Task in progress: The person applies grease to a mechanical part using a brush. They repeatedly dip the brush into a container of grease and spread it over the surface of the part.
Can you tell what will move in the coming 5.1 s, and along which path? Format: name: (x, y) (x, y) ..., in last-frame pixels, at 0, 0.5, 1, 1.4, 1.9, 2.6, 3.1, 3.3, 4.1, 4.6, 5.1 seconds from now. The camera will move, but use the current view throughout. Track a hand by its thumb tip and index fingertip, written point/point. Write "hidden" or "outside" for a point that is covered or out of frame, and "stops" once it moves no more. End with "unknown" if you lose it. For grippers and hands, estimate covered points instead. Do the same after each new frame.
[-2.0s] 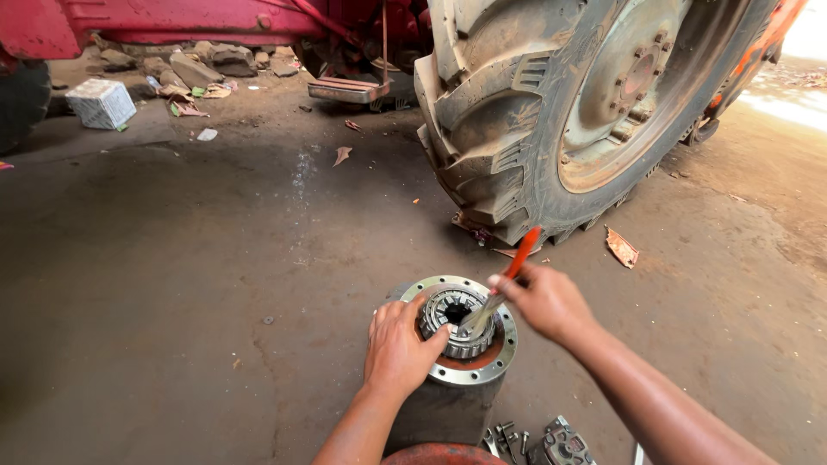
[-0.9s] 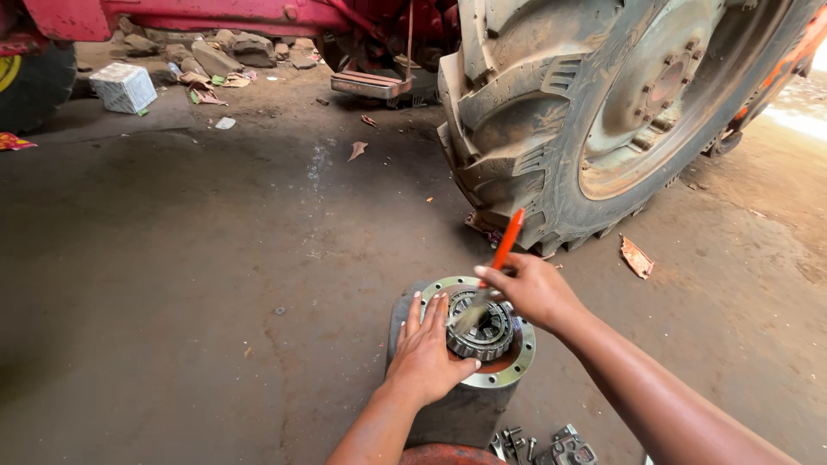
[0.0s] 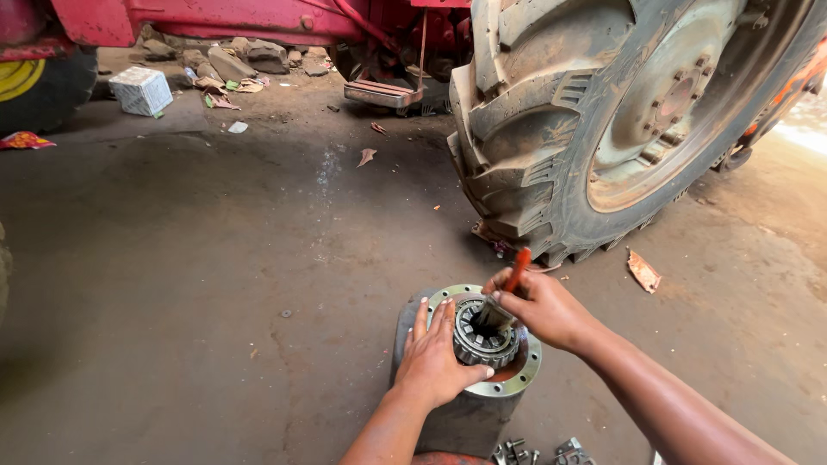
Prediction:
orange-handled paintbrush: (507, 292) (497, 263) (493, 291) (475, 297) (469, 274) (504, 296) (539, 326) (526, 315) (555, 323) (547, 316) (553, 327)
left hand: (488, 380)/(447, 303) (490, 375)/(435, 301) (494, 365)/(438, 291) (493, 366)/(439, 291) (489, 359)/(446, 287) (482, 336)/(444, 288) (474, 302)/(458, 286) (472, 302)/(466, 292) (461, 300)/(447, 287) stops
right hand: (497, 289)/(492, 283) (479, 276)/(492, 280) (479, 296)/(472, 274) (465, 294)/(460, 277) (483, 263)/(477, 269) (519, 292)/(523, 297) (539, 313)/(540, 311) (542, 307)/(541, 304) (541, 319)/(538, 306) (538, 319)/(535, 302) (540, 328)/(539, 309)

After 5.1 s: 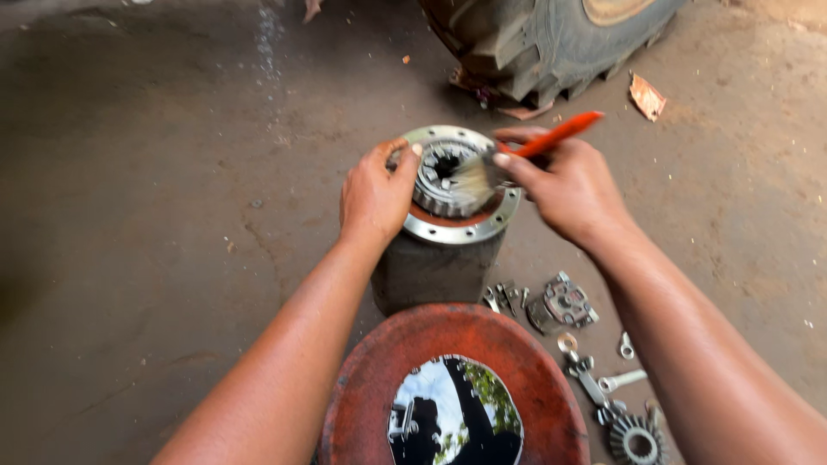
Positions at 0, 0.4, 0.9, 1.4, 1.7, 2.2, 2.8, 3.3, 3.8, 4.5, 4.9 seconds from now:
orange-handled paintbrush: (517, 156) (513, 181) (488, 206) (511, 201) (494, 212) (509, 206) (508, 204) (474, 225) (524, 191) (484, 226) (547, 182)
left hand: (416, 148)/(401, 143) (404, 148)/(396, 150) (403, 148)/(396, 157) (408, 156)/(403, 156) (407, 156)/(404, 162) (414, 157)/(406, 167) (407, 150)/(402, 161) (418, 156)/(413, 155) (409, 155)/(402, 165) (411, 153)/(410, 164) (411, 154)/(405, 169)
right hand: (501, 159)/(501, 139) (492, 205)/(477, 184) (490, 215)/(467, 194) (496, 211)/(484, 196) (491, 221)/(471, 203) (493, 215)/(483, 199) (488, 220)/(483, 207) (478, 226)/(463, 204) (509, 196)/(506, 187) (480, 230)/(466, 208) (533, 182)/(534, 171)

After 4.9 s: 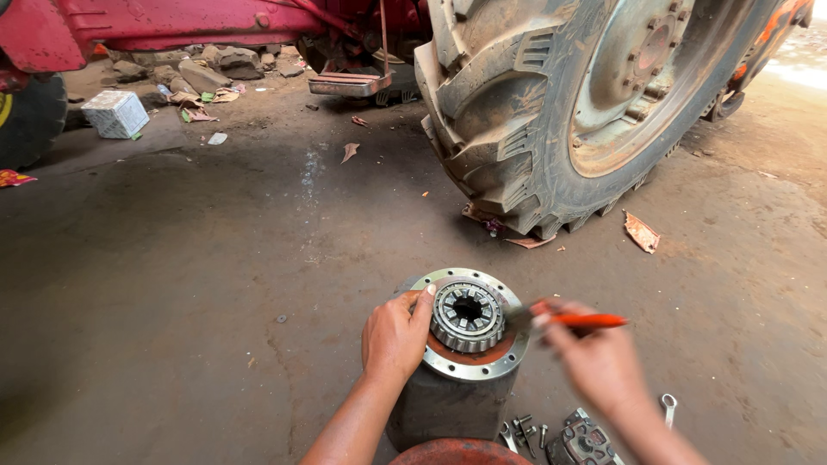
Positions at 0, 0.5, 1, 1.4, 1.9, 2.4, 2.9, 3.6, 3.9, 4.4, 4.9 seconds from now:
orange-handled paintbrush: (553, 318) (567, 312) (518, 347) (520, 347) (534, 328) (540, 325) (533, 279) (523, 263) (482, 315) (480, 267) (472, 271)
left hand: (428, 289)/(422, 298) (438, 303)/(430, 288) (438, 303)/(431, 287) (439, 301)/(430, 286) (438, 299)/(432, 289) (430, 303)/(426, 292) (435, 295)/(435, 285) (408, 281)/(420, 286) (415, 283)/(422, 282) (431, 293)/(424, 280) (430, 290)/(419, 278)
right hand: (540, 319)/(540, 306) (544, 315)/(540, 301) (524, 349)/(508, 335) (525, 351)/(510, 338) (532, 331)/(524, 317) (528, 325)/(519, 317) (526, 277)/(523, 270) (506, 267)/(504, 262) (468, 320)/(467, 314) (467, 274)/(464, 270) (467, 276)/(465, 272)

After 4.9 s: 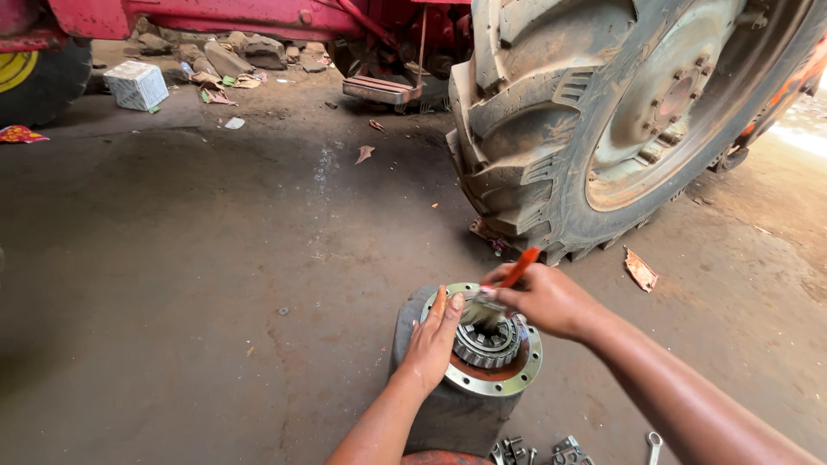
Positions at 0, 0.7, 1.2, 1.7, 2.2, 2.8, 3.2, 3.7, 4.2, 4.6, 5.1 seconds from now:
orange-handled paintbrush: (500, 288) (507, 289) (508, 302) (545, 303) (527, 309) (514, 277) (524, 287) (550, 296) (527, 302) (502, 299) (498, 301)
left hand: (457, 301)/(440, 288) (461, 305)/(440, 288) (463, 308)/(440, 289) (483, 332)/(458, 301) (480, 341)/(459, 308) (484, 368)/(446, 296) (486, 371)/(447, 297) (485, 371)/(448, 296) (484, 371)/(448, 297) (487, 370)/(436, 285) (483, 368)/(436, 282)
right hand: (496, 292)/(491, 288) (497, 288)/(501, 281) (498, 293)/(501, 293) (535, 305)/(531, 301) (522, 308)/(515, 302) (514, 280)/(517, 290) (525, 277)/(528, 289) (527, 291)/(525, 309) (525, 297)/(524, 311) (492, 300)/(493, 312) (493, 299)/(494, 317)

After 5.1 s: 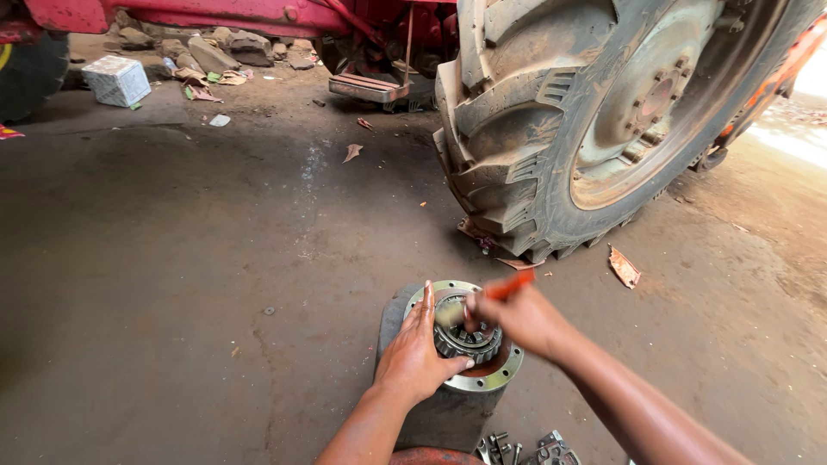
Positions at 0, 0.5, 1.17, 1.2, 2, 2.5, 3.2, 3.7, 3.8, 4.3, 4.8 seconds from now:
orange-handled paintbrush: (483, 298) outside outside outside outside outside outside outside outside outside outside
right hand: (478, 296)/(479, 314) (531, 458)/outside outside outside outside outside outside outside outside outside outside

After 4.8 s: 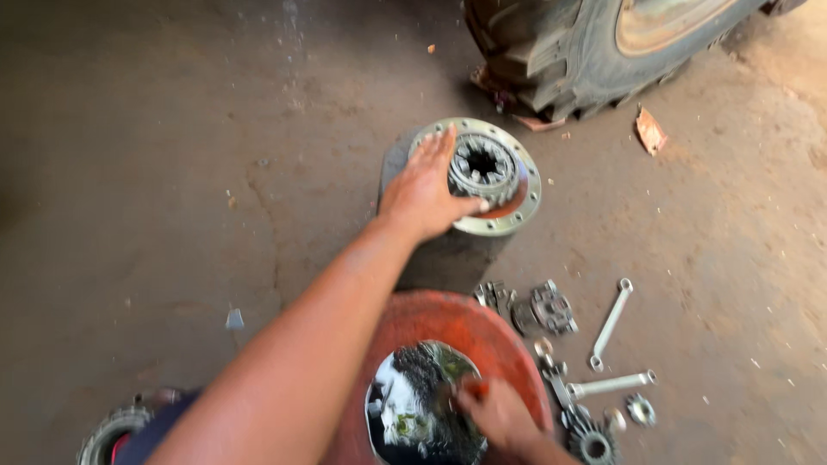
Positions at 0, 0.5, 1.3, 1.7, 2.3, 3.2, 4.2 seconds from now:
orange-handled paintbrush: (465, 391) (521, 298) (563, 175) (552, 170) (542, 122) (603, 140) (560, 122)
left hand: (491, 213)/(454, 127) (486, 202)/(453, 122) (480, 215)/(448, 132) (481, 215)/(449, 133) (482, 215)/(440, 126) (480, 214)/(443, 129) (484, 218)/(440, 138)
right hand: (457, 389)/(457, 384) (531, 286)/(519, 296) (566, 170)/(553, 160) (569, 158)/(559, 163) (548, 110)/(538, 130) (598, 131)/(584, 149) (556, 114)/(560, 128)

